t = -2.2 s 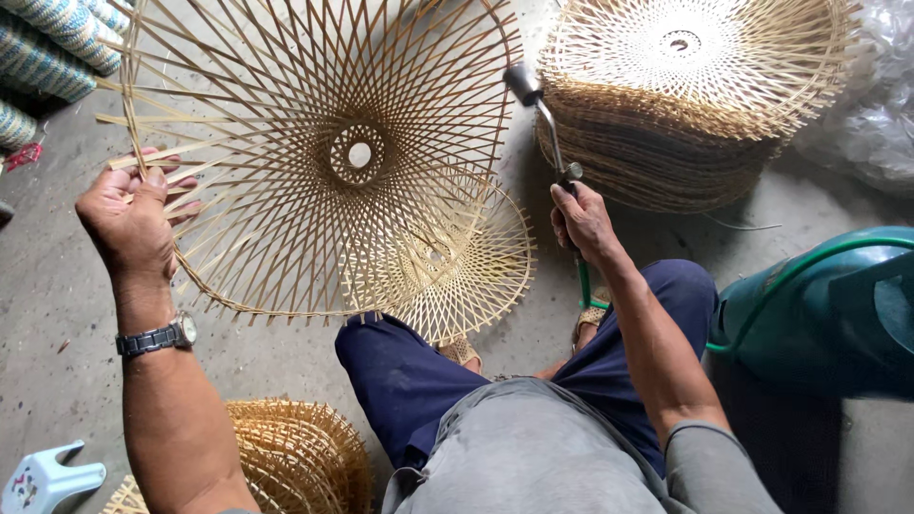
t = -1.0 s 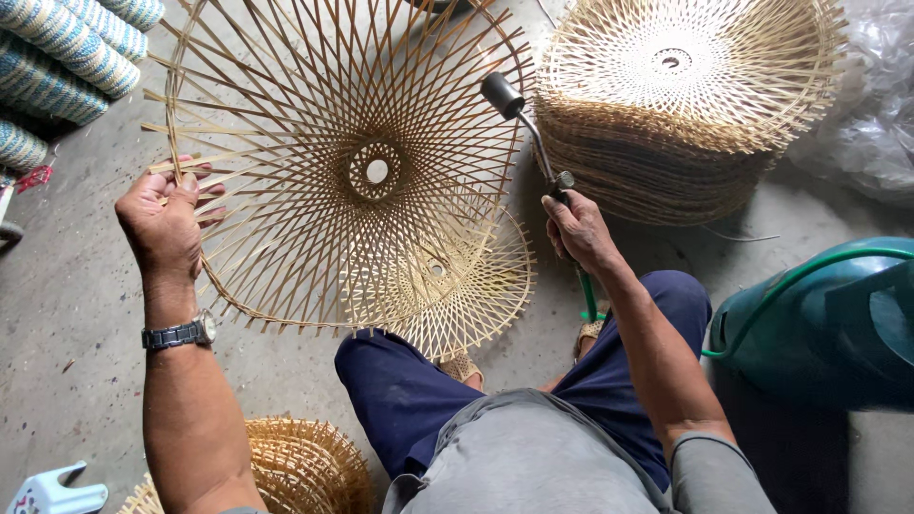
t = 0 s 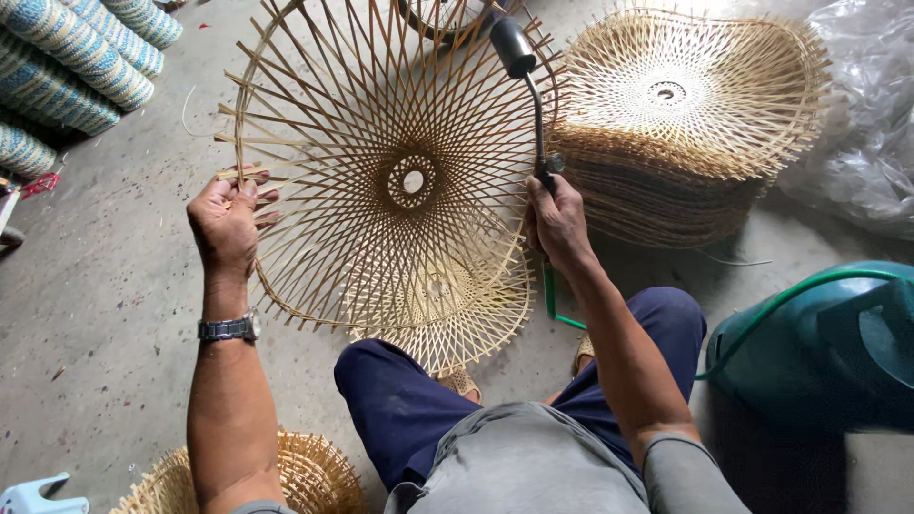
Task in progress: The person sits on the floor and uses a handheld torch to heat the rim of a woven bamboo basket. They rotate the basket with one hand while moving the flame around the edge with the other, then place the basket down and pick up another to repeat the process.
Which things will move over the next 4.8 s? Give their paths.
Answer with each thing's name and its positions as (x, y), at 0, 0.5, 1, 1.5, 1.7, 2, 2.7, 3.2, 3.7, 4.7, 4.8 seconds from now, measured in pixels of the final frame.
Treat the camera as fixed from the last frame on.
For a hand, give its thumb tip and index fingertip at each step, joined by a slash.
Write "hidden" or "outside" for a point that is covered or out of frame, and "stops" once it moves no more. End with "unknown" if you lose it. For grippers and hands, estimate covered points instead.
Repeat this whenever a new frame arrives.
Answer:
round woven bamboo basket frame: (411, 181) (437, 181) (456, 174) (452, 164) (450, 156) (442, 151) (437, 152) (438, 152) (449, 146) (441, 132) (442, 133)
handheld gas torch with green hose: (538, 128) (495, 103) (463, 127) (440, 162) (429, 173) (476, 162) (537, 159) (502, 112) (467, 115) (534, 115) (529, 128)
left hand: (252, 182)/(256, 168) (299, 185)/(305, 170) (317, 180)/(321, 166) (312, 175)/(314, 161) (311, 173)/(313, 161) (300, 174)/(302, 159) (287, 177)/(290, 166) (295, 176)/(298, 164) (303, 173)/(305, 159) (289, 174)/(293, 163) (289, 173)/(293, 164)
right hand: (531, 176)/(529, 189) (492, 166)/(492, 178) (481, 189)/(476, 197) (471, 232)/(466, 238) (465, 242)/(463, 250) (491, 221)/(487, 228) (533, 213)/(534, 224) (511, 169)/(515, 180) (487, 179)/(489, 184) (537, 174)/(541, 182) (547, 172)/(548, 175)

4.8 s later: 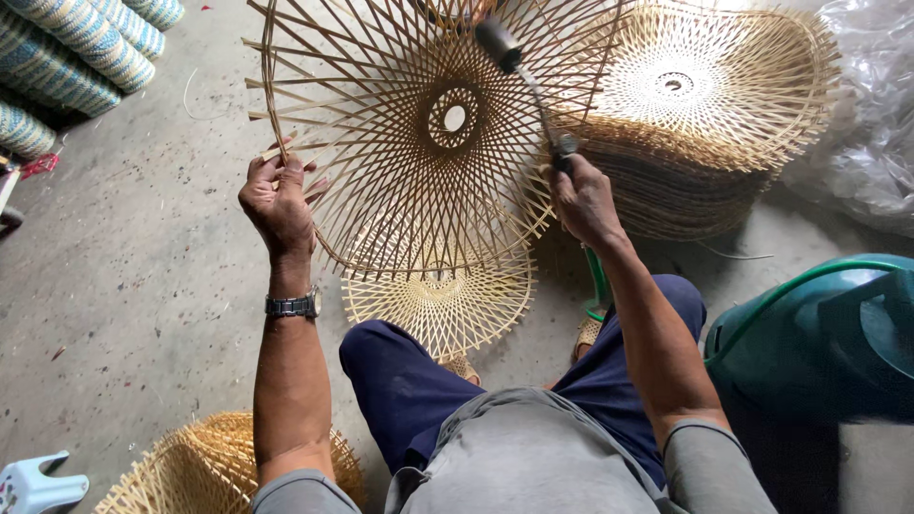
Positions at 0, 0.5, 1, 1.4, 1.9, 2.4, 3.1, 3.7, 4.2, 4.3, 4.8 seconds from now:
round woven bamboo basket frame: (453, 117) (448, 115) (452, 115) (446, 111) (444, 117) (455, 119) (439, 120) (422, 116) (381, 97) (375, 95) (388, 109)
handheld gas torch with green hose: (541, 114) (610, 101) (557, 134) (564, 120) (593, 99) (547, 120) (580, 151) (572, 185) (553, 235) (536, 233) (506, 232)
left hand: (297, 155)/(301, 145) (290, 157)/(294, 145) (293, 161)/(293, 147) (281, 169)/(281, 155) (272, 177)/(270, 159) (283, 179)/(282, 160) (273, 197)/(270, 179) (256, 208)/(254, 191) (235, 217)/(226, 199) (235, 219)/(225, 200) (234, 213)/(224, 192)
right hand: (558, 160)/(558, 163) (594, 151)/(597, 166) (567, 183)/(562, 185) (577, 170)/(571, 175) (584, 153)/(584, 164) (555, 180)/(553, 184) (569, 201)/(569, 211) (568, 228)/(572, 242) (561, 275)/(565, 289) (551, 271)/(555, 286) (519, 274)/(523, 283)

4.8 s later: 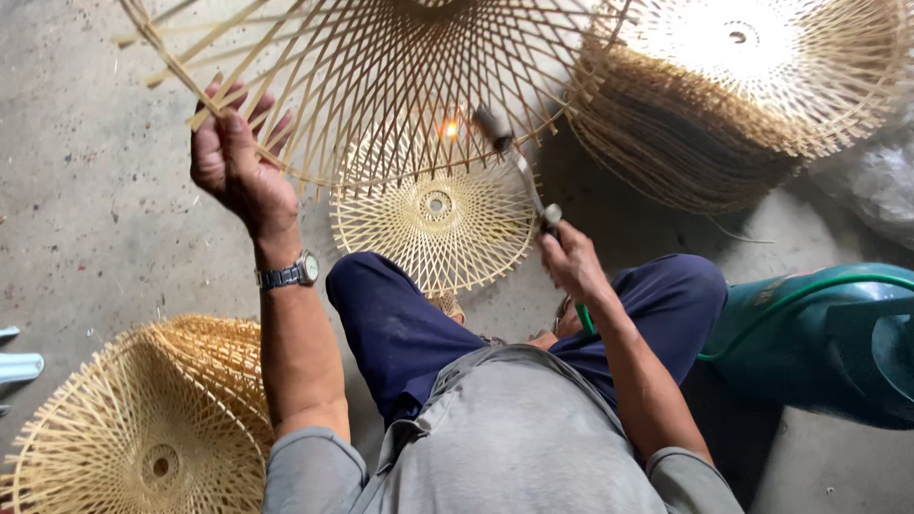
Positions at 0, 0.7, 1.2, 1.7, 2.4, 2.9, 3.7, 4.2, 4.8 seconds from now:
round woven bamboo basket frame: (433, 14) (493, 7) (508, 4) (510, 26) (499, 47) (500, 69) (523, 115) (520, 150) (493, 178)
handheld gas torch with green hose: (531, 188) (504, 197) (528, 171) (577, 155) (568, 134) (571, 117) (684, 51) outside outside
left hand: (230, 115)/(218, 86) (277, 73)/(267, 41) (288, 68)/(286, 39) (293, 64)/(291, 38) (300, 72)/(301, 50) (315, 70)/(321, 53) (375, 75)/(381, 58) (440, 68)/(452, 52) (472, 111)/(492, 91)
right hand: (538, 236)/(539, 246) (521, 242)/(521, 247) (545, 226)/(544, 233) (571, 215)/(565, 223) (563, 202)/(559, 209) (584, 179)/(576, 185) (643, 145)/(660, 135) (686, 74)/(763, 39) (573, 87)/(616, 36)

